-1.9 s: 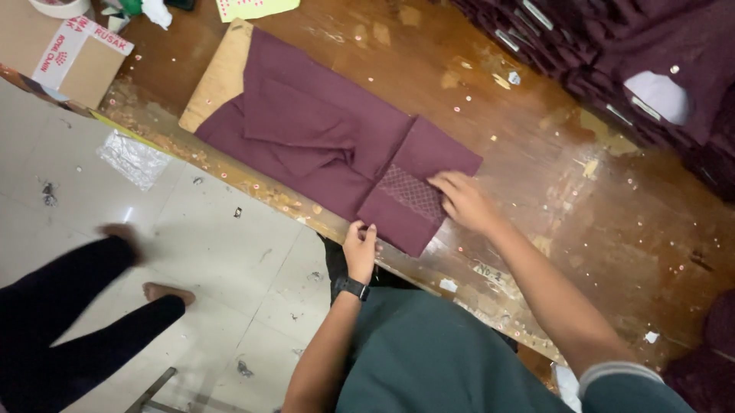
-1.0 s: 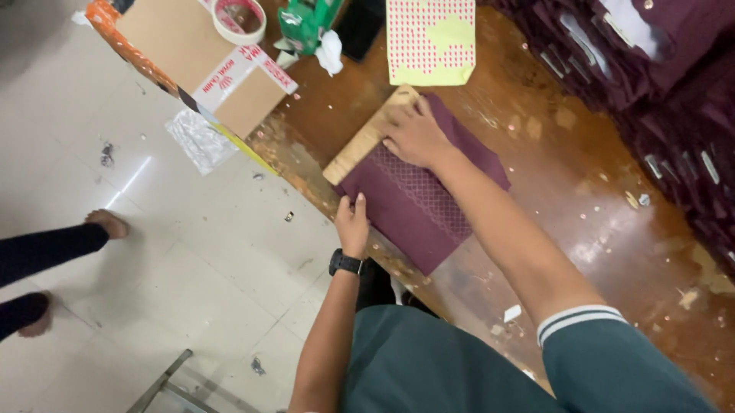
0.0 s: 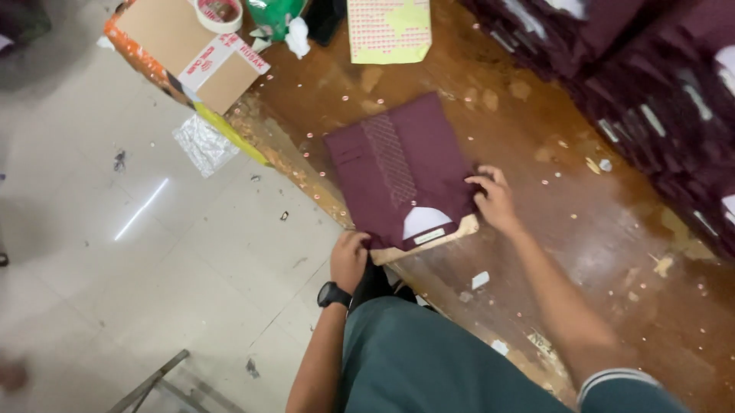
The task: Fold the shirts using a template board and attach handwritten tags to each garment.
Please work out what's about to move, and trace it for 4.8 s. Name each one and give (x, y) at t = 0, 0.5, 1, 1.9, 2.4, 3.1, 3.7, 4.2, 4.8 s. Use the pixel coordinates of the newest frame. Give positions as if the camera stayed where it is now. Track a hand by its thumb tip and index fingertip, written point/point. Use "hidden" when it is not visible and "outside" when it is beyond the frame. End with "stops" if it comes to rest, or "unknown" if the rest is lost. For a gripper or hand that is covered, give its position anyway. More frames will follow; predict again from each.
maroon shirt: (400, 172) (410, 189) (423, 183) (411, 152) (680, 111) outside outside stops
wooden template board: (427, 243) (426, 244) (454, 235) (607, 234) stops
left hand: (360, 242)/(364, 234) (366, 234)/(354, 230) (387, 238)/(381, 238) (354, 203)/(346, 199) (544, 108)/(540, 110) outside (415, 245)/(425, 225) outside outside
right hand: (477, 191)/(466, 179) (474, 202)/(480, 191) (467, 261)/(464, 264) (446, 159)/(460, 153) (635, 164)/(639, 156) outside (438, 243)/(438, 233) (289, 364)/(289, 349) outside

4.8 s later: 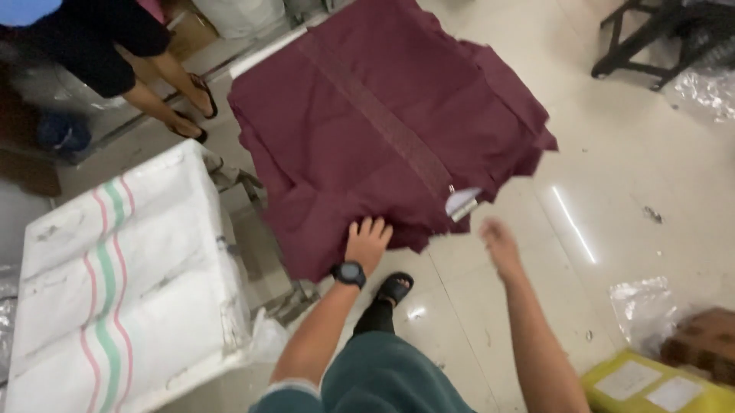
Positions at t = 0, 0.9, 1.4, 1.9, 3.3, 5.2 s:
maroon shirt: (385, 126) (734, 368) outside outside outside outside
left hand: (381, 239)/(387, 226) (631, 329)/(623, 332) outside outside outside outside
right hand: (486, 230)/(490, 220) outside outside outside outside outside

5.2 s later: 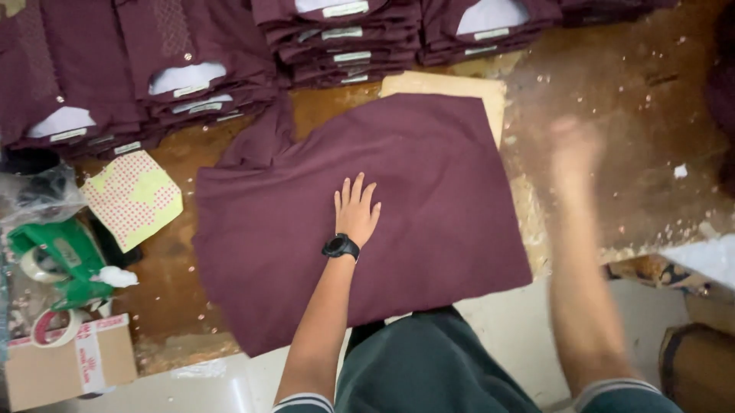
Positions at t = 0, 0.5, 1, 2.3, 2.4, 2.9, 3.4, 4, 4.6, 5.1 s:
wooden template board: (454, 92) (460, 98) (600, 150) (208, 285) stops
maroon shirt: (362, 218) (367, 219) (352, 232) (364, 217) (362, 220) (361, 230) (351, 215) (338, 178) (346, 235) (344, 248)
left hand: (377, 207)/(373, 186) (394, 204)/(387, 177) (281, 276)/(270, 264) (279, 353)/(267, 340) (293, 359)/(282, 345) (219, 320)/(195, 300) (275, 278)/(271, 260) (211, 166)/(190, 157) (226, 272)/(216, 267) (232, 282)/(228, 282)
right hand: (572, 134)/(573, 134) (499, 148)/(503, 148) (653, 183)/(649, 180) (464, 301)/(457, 298) (456, 300)/(443, 290) (512, 259)/(515, 257) (381, 280)/(386, 259) (431, 108)/(427, 92) (470, 215)/(472, 196) (305, 238)/(305, 222)

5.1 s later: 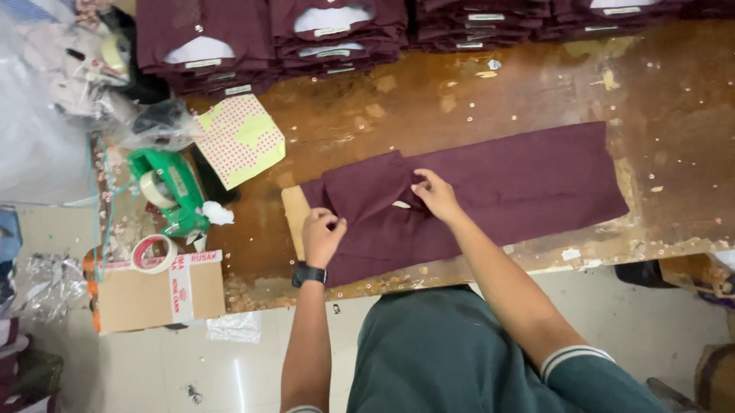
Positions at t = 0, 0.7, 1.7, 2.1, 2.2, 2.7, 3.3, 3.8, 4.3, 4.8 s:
wooden template board: (295, 216) (295, 216) (295, 216) (295, 216) (295, 216) (295, 216) (295, 216) (307, 215) (440, 237) (465, 200)
maroon shirt: (459, 201) (460, 207) (412, 200) (403, 204) (400, 200) (389, 204) (391, 219) (369, 209) (367, 200) (365, 193)
left hand: (346, 223)/(338, 224) (428, 241)/(418, 222) (590, 214)/(582, 220) (512, 241)/(500, 241) (514, 243)/(495, 245) (508, 240)/(505, 240) (337, 285)/(347, 283) (318, 295)/(318, 297) (408, 285)/(401, 274) (417, 264)/(408, 261)
right hand: (417, 189)/(417, 174) (466, 190)/(458, 168) (566, 124)/(563, 113) (548, 177)/(530, 174) (563, 182)/(542, 179) (498, 199)/(494, 194) (295, 225)/(283, 215) (346, 172)/(342, 161) (459, 191)/(453, 193) (495, 211)/(493, 217)

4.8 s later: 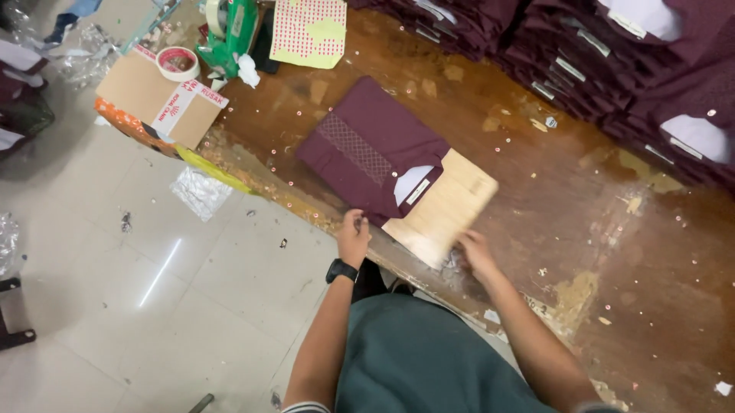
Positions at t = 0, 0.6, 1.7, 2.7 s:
wooden template board: (442, 206) (525, 196) (300, 118) (300, 118)
maroon shirt: (372, 149) (360, 150) (178, 71) outside
left hand: (362, 216)/(359, 211) (332, 203)/(325, 204) (18, 165)/outside (298, 226)/(297, 214)
right hand: (459, 234)/(454, 238) (475, 204)/(483, 196) (121, 43)/(111, 1) (333, 202)/(334, 186)

